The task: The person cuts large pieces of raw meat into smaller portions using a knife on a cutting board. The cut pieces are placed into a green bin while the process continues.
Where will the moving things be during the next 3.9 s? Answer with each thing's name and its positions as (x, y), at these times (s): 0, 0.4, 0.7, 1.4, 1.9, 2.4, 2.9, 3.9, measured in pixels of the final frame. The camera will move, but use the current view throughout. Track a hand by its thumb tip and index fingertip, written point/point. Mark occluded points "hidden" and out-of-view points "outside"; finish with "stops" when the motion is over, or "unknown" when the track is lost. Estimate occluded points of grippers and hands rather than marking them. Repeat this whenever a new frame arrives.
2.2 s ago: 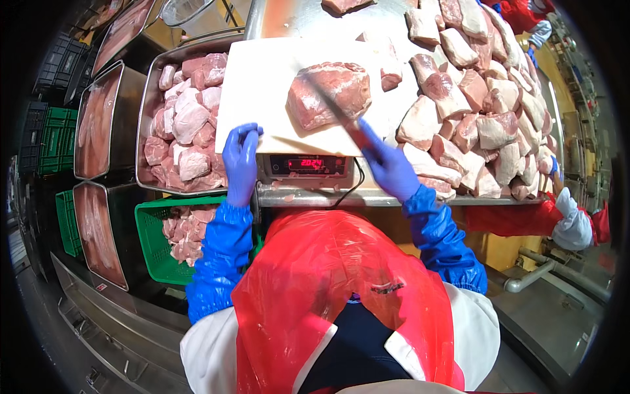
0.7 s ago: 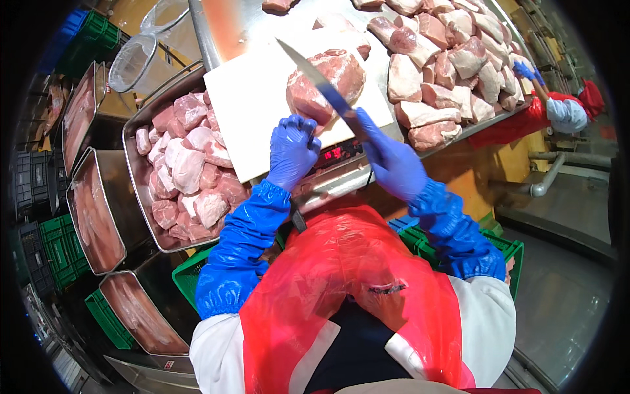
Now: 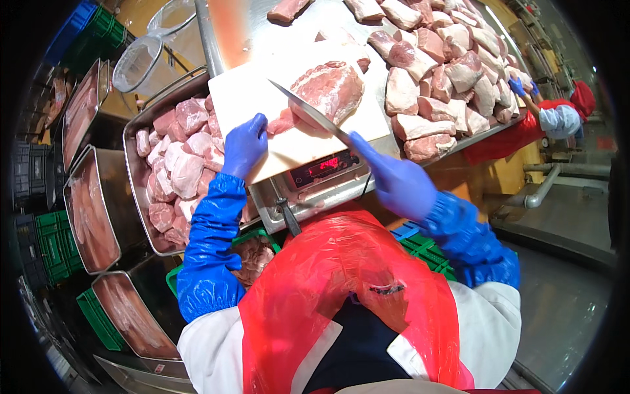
large butcher knife: (325, 122) (337, 141) (362, 118) (361, 86) (285, 102) (393, 115) (299, 118) (363, 134)
round marbled pork chunk: (328, 94) (328, 94) (328, 94) (296, 122) (308, 93) (306, 101) stops
thin pork slice: (281, 123) (231, 125) hidden hidden hidden hidden hidden hidden
small pork trimming: hidden hidden hidden hidden hidden hidden (283, 126) (203, 168)
left hand: (261, 129)/(262, 125) (200, 128)/(201, 127) (219, 272)/(213, 270) (269, 117)/(255, 114) (302, 132)/(298, 126) (311, 133)/(293, 123) (286, 139)/(277, 139) (200, 182)/(198, 177)
right hand: (380, 177)/(352, 133) (388, 186)/(362, 155) (397, 159)/(390, 127) (365, 110)/(361, 85) (324, 131)/(306, 98) (419, 131)/(397, 111) (341, 146)/(320, 118) (420, 147)/(384, 131)

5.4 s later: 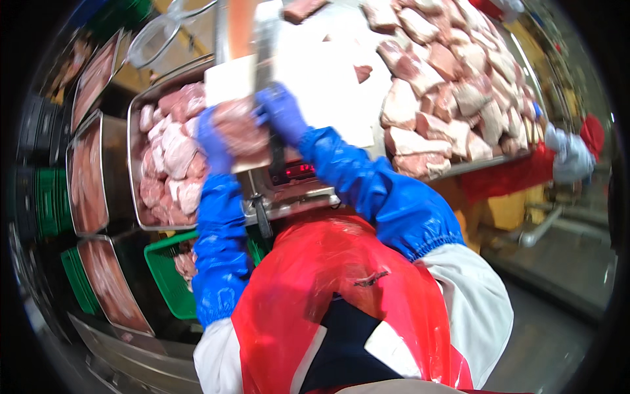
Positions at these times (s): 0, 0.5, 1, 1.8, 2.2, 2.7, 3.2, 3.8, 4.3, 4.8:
large butcher knife: (266, 74) (467, 124) (462, 141) (309, 75) (335, 97) (319, 144) (264, 108) (282, 135) (309, 94) (238, 120)
oblong pork loin chunk: (417, 73) (417, 73) (401, 63) (285, 95) (293, 102) stops
small pork trimming: hidden hidden hidden hidden hidden (283, 139) (280, 147) (276, 146) (275, 142) (275, 162)
left hand: (215, 118)/(215, 108) (412, 117)/(397, 82) (404, 62)/(407, 52) (271, 91)/(264, 77) (290, 161)/(290, 137) (272, 143)/(269, 139) (283, 151)/(279, 150) (256, 140)/(254, 145) (278, 147)/(272, 137) (281, 158)/(275, 158)
right hand: (261, 93)/(261, 95) (457, 136)/(455, 139) (454, 156)/(450, 157) (304, 78)/(303, 82) (340, 132)/(341, 129) (371, 167)/(344, 143) (307, 146)/(290, 110) (336, 168)/(300, 139) (352, 140)/(335, 96) (288, 143)/(253, 119)

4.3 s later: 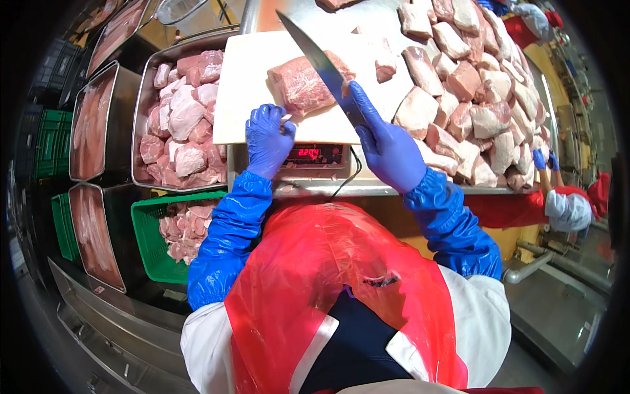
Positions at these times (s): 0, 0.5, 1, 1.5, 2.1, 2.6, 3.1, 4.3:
large butcher knife: (330, 77) (255, 89) (376, 89) (335, 82) (342, 144) (296, 120) (304, 102) (394, 104)
small pork trimming: (286, 119) (280, 138) hidden hidden hidden hidden hidden hidden
small pork trimming: hidden hidden hidden hidden (281, 112) (272, 113) (175, 184) hidden
left hand: (288, 124)/(284, 113) (288, 136)/(281, 134) (236, 127)/(222, 105) (264, 119)/(263, 105) (278, 123)/(269, 109) (263, 111)/(257, 115) (184, 191)/(181, 190) (234, 105)/(233, 97)
right hand: (362, 134)/(355, 85) (298, 123)/(270, 91) (370, 102)/(380, 81) (336, 109)/(343, 83) (380, 181)/(368, 143) (350, 164)/(318, 129) (347, 137)/(333, 99) (384, 121)/(384, 118)

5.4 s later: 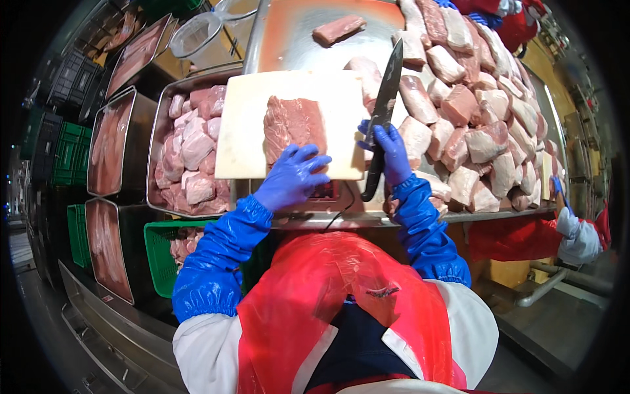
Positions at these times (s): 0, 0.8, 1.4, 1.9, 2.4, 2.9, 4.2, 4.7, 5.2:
large butcher knife: (384, 108) (260, 107) (336, 143) (287, 135) (306, 108) (300, 169) (321, 152) (287, 151) (358, 128)
thick pork loin chunk: (294, 128) (293, 116) (291, 113) (296, 111) (290, 112) (297, 112) (289, 118) stops
small pork trimming: hidden hidden hidden (262, 141) (257, 139) hidden (242, 167) (242, 167) (185, 222)
long pork strip: hidden hidden hidden hidden hidden (299, 138) (278, 139) (292, 138) (195, 213)
left hand: (308, 186)/(329, 175) (247, 165)/(248, 162) (280, 153)/(277, 147) (268, 147)/(263, 149) (269, 140)/(272, 140) (266, 135)/(264, 133) (262, 120)/(257, 110) (259, 120)/(258, 119) (191, 227)/(177, 217)
right hand: (377, 126)/(368, 121) (296, 139)/(287, 115) (384, 173)/(359, 139) (314, 174)/(300, 137) (310, 150)/(321, 114) (328, 216)/(317, 171) (338, 206)/(341, 164) (316, 203)/(297, 160) (361, 163)/(371, 133)

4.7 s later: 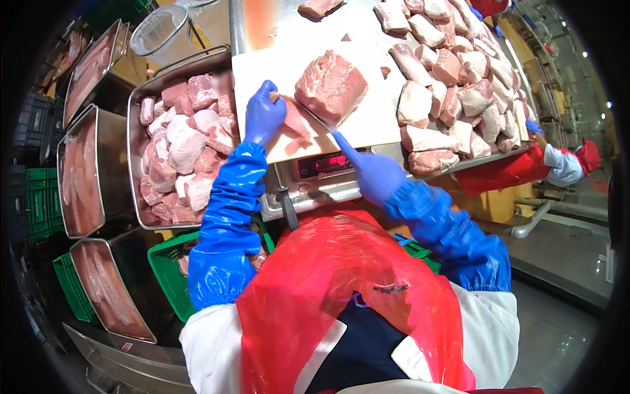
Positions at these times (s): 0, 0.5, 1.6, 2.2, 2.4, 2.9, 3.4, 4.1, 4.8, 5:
large butcher knife: (325, 125) (390, 97) (388, 109) (290, 104) (303, 105) (306, 113) (292, 102) (358, 65) (325, 102) (376, 142)
small pork trimming: (296, 146) (205, 231) hidden hidden hidden hidden hidden hidden hidden hidden
long pork strip: (293, 116) (197, 220) (197, 220) (197, 220) (197, 220) (203, 220) hidden hidden hidden hidden
left hand: (277, 97)/(274, 96) (210, 235)/(190, 228) (330, 132)/(325, 127) (303, 149)/(300, 151) (227, 253)/(214, 250) (203, 227)/(194, 227) (197, 250)/(187, 251) (304, 84)/(285, 76) (318, 153)/(318, 147) (316, 156)/(313, 149)
right hand: (364, 173)/(339, 132) (400, 128)/(400, 100) (424, 138)/(414, 111) (332, 123)/(310, 99) (332, 132)/(316, 98) (330, 149)/(322, 111) (318, 132)/(306, 93) (352, 77)/(354, 71) (361, 128)/(346, 97) (403, 155)/(384, 131)

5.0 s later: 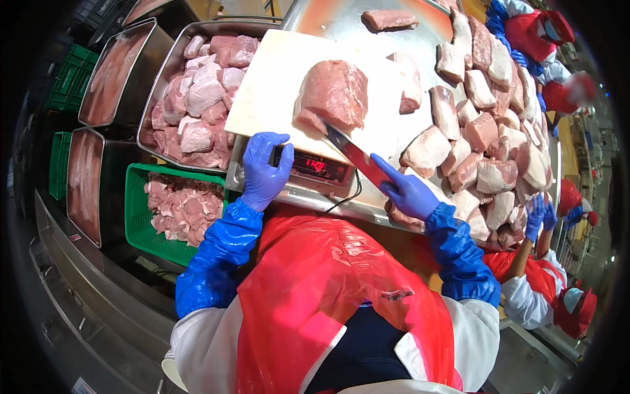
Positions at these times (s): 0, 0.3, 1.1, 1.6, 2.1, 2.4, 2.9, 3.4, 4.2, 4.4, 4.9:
large butcher knife: (362, 163) (388, 118) (344, 71) (358, 97) (363, 183) (356, 101) (337, 172) (318, 139) (380, 91) (367, 113) (368, 183)
small pork trimming: (311, 120) (298, 116) (192, 185) hidden hidden hidden hidden hidden hidden hidden hidden
flat pork slice: hidden hidden hidden hidden hidden (293, 111) (300, 123) (296, 113) hidden hidden hidden
left hand: (288, 147)/(287, 138) (305, 116)/(300, 113) (188, 193)/(186, 190) (306, 101)/(305, 89) (304, 124)/(300, 120) (299, 112)/(291, 104) (295, 116)/(292, 111) (282, 98)/(280, 99) (309, 79)/(314, 73) (288, 99)/(289, 90) (302, 121)/(298, 118)
right hand: (384, 189)/(376, 156) (400, 171)/(407, 129) (355, 103)/(361, 70) (362, 139)/(374, 108) (392, 220)/(381, 186) (353, 151)/(371, 111) (359, 226)/(357, 182) (335, 202)/(327, 150) (371, 95)/(382, 85) (368, 152)/(380, 125) (403, 218)/(391, 188)

